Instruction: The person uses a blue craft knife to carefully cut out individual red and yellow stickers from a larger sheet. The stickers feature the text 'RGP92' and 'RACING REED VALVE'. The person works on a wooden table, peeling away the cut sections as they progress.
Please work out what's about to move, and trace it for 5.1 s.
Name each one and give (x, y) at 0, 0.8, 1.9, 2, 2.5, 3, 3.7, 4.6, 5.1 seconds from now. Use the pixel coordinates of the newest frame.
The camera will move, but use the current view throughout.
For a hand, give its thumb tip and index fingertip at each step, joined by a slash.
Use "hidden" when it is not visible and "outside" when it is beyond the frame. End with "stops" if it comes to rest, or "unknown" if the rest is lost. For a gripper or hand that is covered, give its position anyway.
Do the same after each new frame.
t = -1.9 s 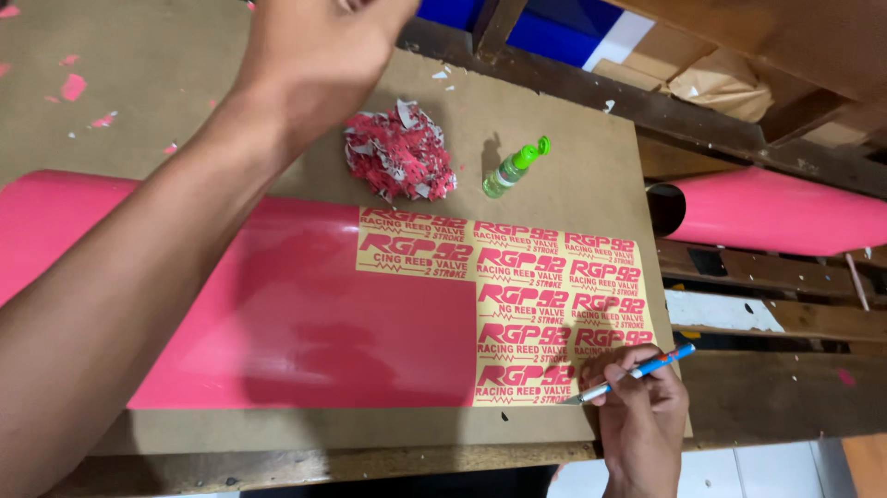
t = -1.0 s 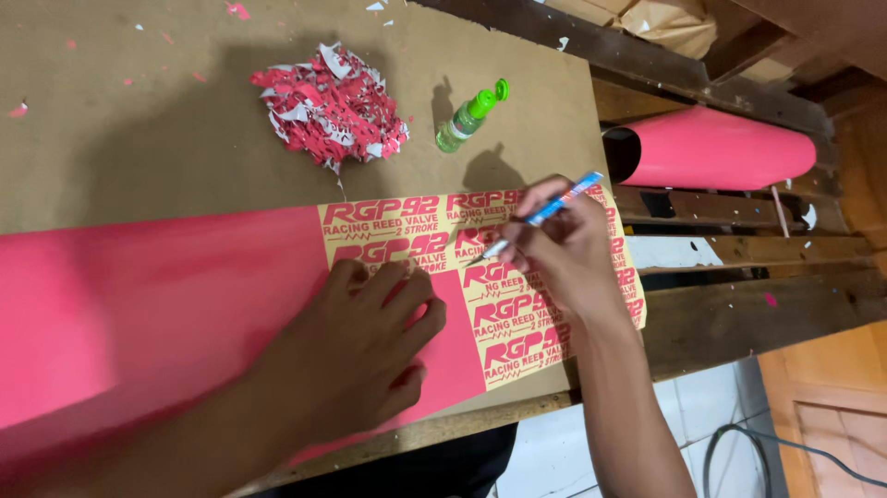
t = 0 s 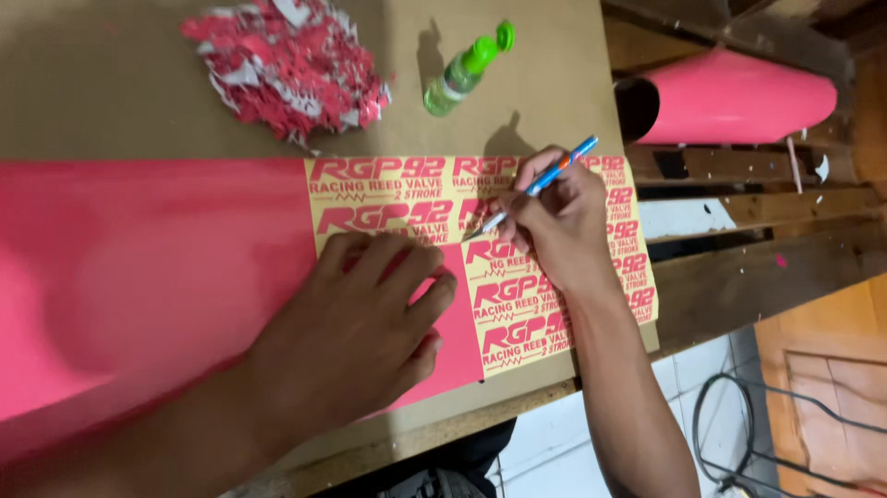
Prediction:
blue craft knife: (531, 190) (530, 191) (527, 191) (527, 190) (525, 194) (510, 204) (531, 190) (533, 186) (529, 198)
left hand: (433, 328)/(437, 284) (436, 326)/(437, 279) (433, 326)/(440, 282) (436, 326)/(438, 282) (436, 322)/(435, 287) (437, 368)/(478, 313) (440, 379)/(490, 318) (441, 367)/(476, 297) (435, 392)/(469, 295)
right hand: (504, 191)/(522, 190) (500, 194)/(520, 193) (501, 193)/(519, 192) (501, 194)/(518, 193) (497, 202)/(514, 196) (480, 212)/(501, 204) (499, 198)/(523, 193) (499, 189)/(523, 189) (491, 203)/(514, 201)

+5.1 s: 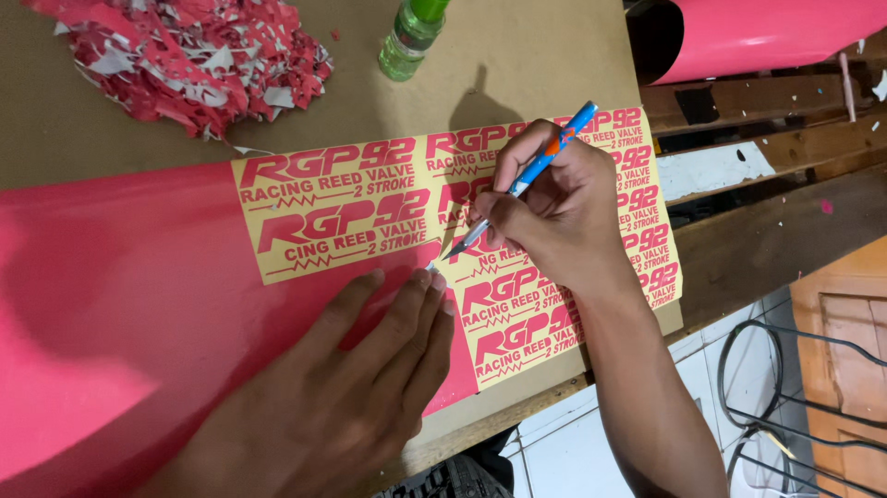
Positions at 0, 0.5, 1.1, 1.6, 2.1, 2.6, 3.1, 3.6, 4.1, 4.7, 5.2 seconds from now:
blue craft knife: (521, 184) (516, 183) (527, 175) (512, 191) (512, 194) (510, 197) (512, 197) (514, 191) (512, 199) (548, 156) (558, 154)
left hand: (420, 428)/(451, 314) (409, 394)/(442, 310) (406, 376)/(435, 310) (403, 371)/(432, 309) (400, 361)/(428, 310) (397, 357)/(424, 309) (398, 364)/(424, 310) (393, 366)/(424, 312) (396, 361)/(419, 310) (403, 357)/(436, 310) (415, 398)/(447, 294)
right hand: (475, 191)/(501, 190) (473, 191)/(500, 189) (485, 182)/(512, 180) (460, 209)/(497, 198) (462, 209)/(494, 200) (458, 213)/(493, 203) (461, 210)/(494, 204) (461, 206)/(493, 197) (462, 215)/(494, 205) (508, 162)/(535, 162) (515, 158)/(545, 157)

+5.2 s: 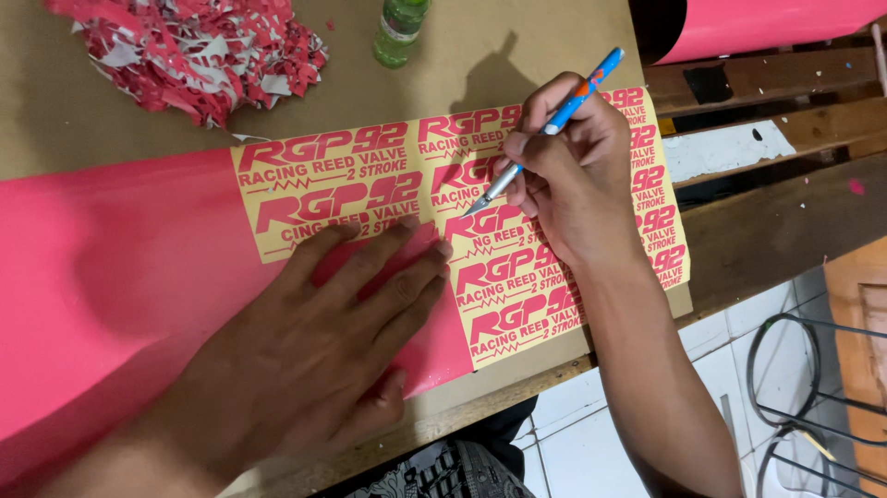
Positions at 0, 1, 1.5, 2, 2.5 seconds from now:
blue craft knife: (546, 133) (566, 135) (565, 135) (582, 119) (602, 118)
small green flip-cap bottle: (401, 22) (401, 22) (401, 22) outside outside
left hand: (409, 372)/(439, 272) (443, 384)/(432, 230) (440, 352)/(450, 213) outside outside
right hand: (505, 138)/(533, 136) (522, 136)/(551, 139) (533, 128)/(551, 133) (553, 126)/(563, 116) (566, 108)/(587, 120)

